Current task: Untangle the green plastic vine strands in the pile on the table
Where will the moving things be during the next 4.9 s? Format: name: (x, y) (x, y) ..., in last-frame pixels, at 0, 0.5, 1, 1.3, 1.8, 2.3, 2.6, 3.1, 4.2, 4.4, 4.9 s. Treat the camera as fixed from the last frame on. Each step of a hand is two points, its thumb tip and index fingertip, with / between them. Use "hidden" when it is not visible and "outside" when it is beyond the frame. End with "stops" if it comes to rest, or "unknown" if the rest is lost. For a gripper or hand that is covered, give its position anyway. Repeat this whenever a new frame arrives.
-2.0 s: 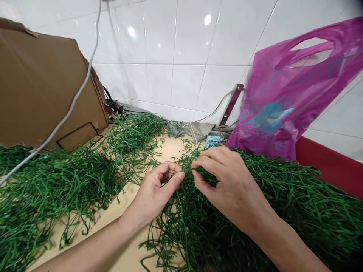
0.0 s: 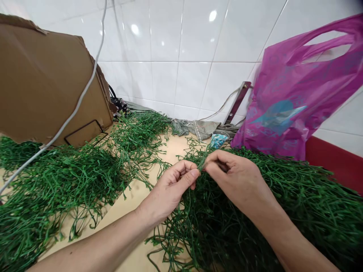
green plastic vine strand: (200, 166) (205, 172) (192, 159) (194, 163) (192, 160) (195, 172) (195, 179) (194, 169) (197, 175) (199, 168) (184, 155)
left hand: (201, 172)/(196, 183) (196, 169)/(193, 175) (187, 160)/(182, 165) (176, 152)/(183, 162) (191, 168)/(189, 176) (195, 174)/(190, 186) (196, 179)/(188, 193) (193, 167)/(186, 186) (202, 180)/(190, 196) (199, 175)/(190, 192) (186, 162)/(192, 162)
right hand: (220, 158)/(219, 167) (240, 159)/(231, 162) (211, 165)/(204, 163) (209, 165)/(206, 175) (216, 165)/(210, 168) (200, 174)/(202, 187) (202, 181)/(216, 196) (204, 167)/(208, 188) (202, 187)/(213, 195) (206, 173)/(216, 181) (227, 163)/(223, 165)

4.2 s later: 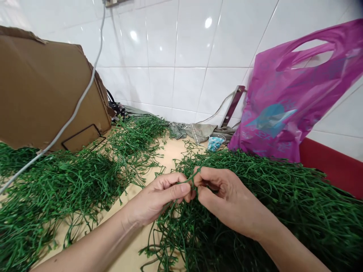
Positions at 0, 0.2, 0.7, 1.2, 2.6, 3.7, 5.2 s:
green plastic vine strand: (191, 179) (193, 171) (179, 159) (190, 170) (188, 176) (175, 157) (189, 171)
left hand: (194, 183)/(184, 199) (192, 179)/(184, 196) (181, 166)/(187, 165) (184, 174)/(189, 172) (191, 181)/(182, 187) (184, 164)/(176, 168) (188, 179)/(183, 175)
right hand: (195, 190)/(206, 198) (200, 176)/(209, 185) (221, 166)/(217, 168) (196, 173)/(197, 178) (195, 180)/(195, 187) (210, 175)/(212, 177) (206, 177)/(203, 186)

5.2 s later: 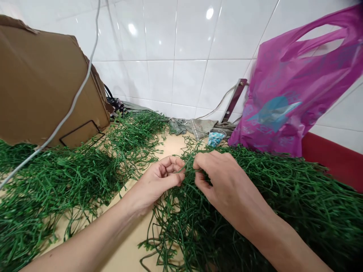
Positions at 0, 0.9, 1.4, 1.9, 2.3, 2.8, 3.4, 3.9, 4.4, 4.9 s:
green plastic vine strand: (188, 166) (184, 166) (182, 164) (172, 151) (179, 156) (184, 162) (170, 150) (172, 150) (173, 156) (167, 151)
left hand: (188, 174)/(182, 170) (185, 172)/(180, 167) (188, 172)/(181, 159) (179, 161)/(178, 160) (185, 166)/(178, 167) (191, 171)/(184, 175) (176, 158)/(174, 165) (179, 159)/(178, 163) (181, 162)/(181, 169) (175, 155)/(168, 161)
right hand: (206, 172)/(203, 181) (208, 169)/(210, 172) unknown

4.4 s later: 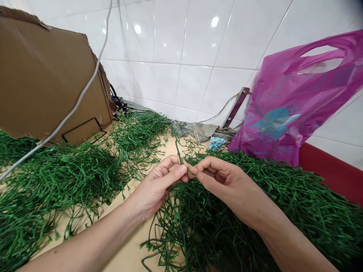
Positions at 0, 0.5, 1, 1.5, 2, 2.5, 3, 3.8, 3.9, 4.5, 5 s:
green plastic vine strand: (181, 159) (175, 153) (178, 156) (167, 168) (165, 170) hidden hidden hidden hidden hidden hidden
green plastic vine strand: hidden hidden hidden hidden hidden (206, 168) (197, 163) (196, 173) (200, 180) (197, 186) (201, 179)
left hand: (189, 165)/(188, 172) (184, 158)/(175, 163) (188, 160)/(181, 166) (163, 146)/(167, 149) (161, 143)/(166, 146) (195, 177)/(198, 171) (185, 166)/(187, 179) (189, 172)/(194, 175) (196, 177)/(194, 185) (193, 175)/(179, 190) (193, 175)/(185, 190)
right hand: (194, 175)/(194, 181) (211, 158)/(206, 160) (190, 173)/(190, 188) (219, 165)/(212, 168) (185, 188)/(180, 191) (209, 161)/(209, 162) (216, 158)/(209, 158) (205, 176)/(206, 179) (204, 175)/(205, 179) (217, 170)/(215, 174) (215, 161)/(209, 169)

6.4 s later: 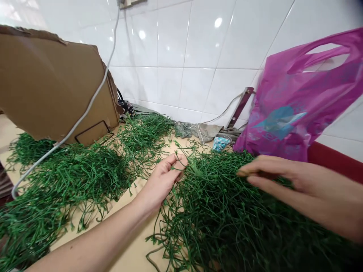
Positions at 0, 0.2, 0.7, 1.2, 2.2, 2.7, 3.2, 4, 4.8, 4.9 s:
green plastic vine strand: (190, 163) (204, 172) (198, 172) (197, 173) (199, 176) (200, 172) (193, 180) (198, 171) (194, 178) (197, 178)
left hand: (190, 158)/(184, 166) (197, 168)/(190, 169) (194, 170)/(191, 174) (188, 173)/(188, 175) (187, 175)/(191, 180) (194, 176)/(193, 180) (198, 173)/(189, 183) (200, 173)/(197, 172) (195, 181)/(193, 191) (197, 184)/(187, 195)
right hand: (269, 196)/(265, 192) (217, 161)/(215, 170) (199, 171)/(199, 177) (196, 173)/(197, 175) (193, 176)/(202, 178) (203, 177)/(205, 172) (248, 159)/(248, 158) (206, 176)/(202, 172) (204, 186)/(195, 185) (210, 177)/(204, 177)

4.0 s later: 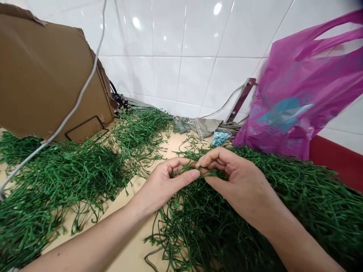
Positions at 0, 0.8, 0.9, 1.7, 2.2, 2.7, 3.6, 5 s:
green plastic vine strand: (197, 169) (193, 176) (196, 177) (197, 179) (196, 180) (197, 181) (187, 177) (209, 106)
left hand: (201, 171)/(196, 170) (195, 179)/(192, 190) (197, 183)/(187, 196) (193, 179)/(181, 191) (195, 177)/(178, 188) (203, 182)/(183, 194) (187, 162)/(190, 162) (210, 112)/(203, 114)
right hand: (206, 174)/(202, 169) (204, 184)/(195, 185) (210, 175)/(205, 175) (201, 179)/(200, 186) (200, 186)/(197, 186) (203, 191)/(206, 190) (235, 163)/(227, 161) (233, 97)/(223, 108)

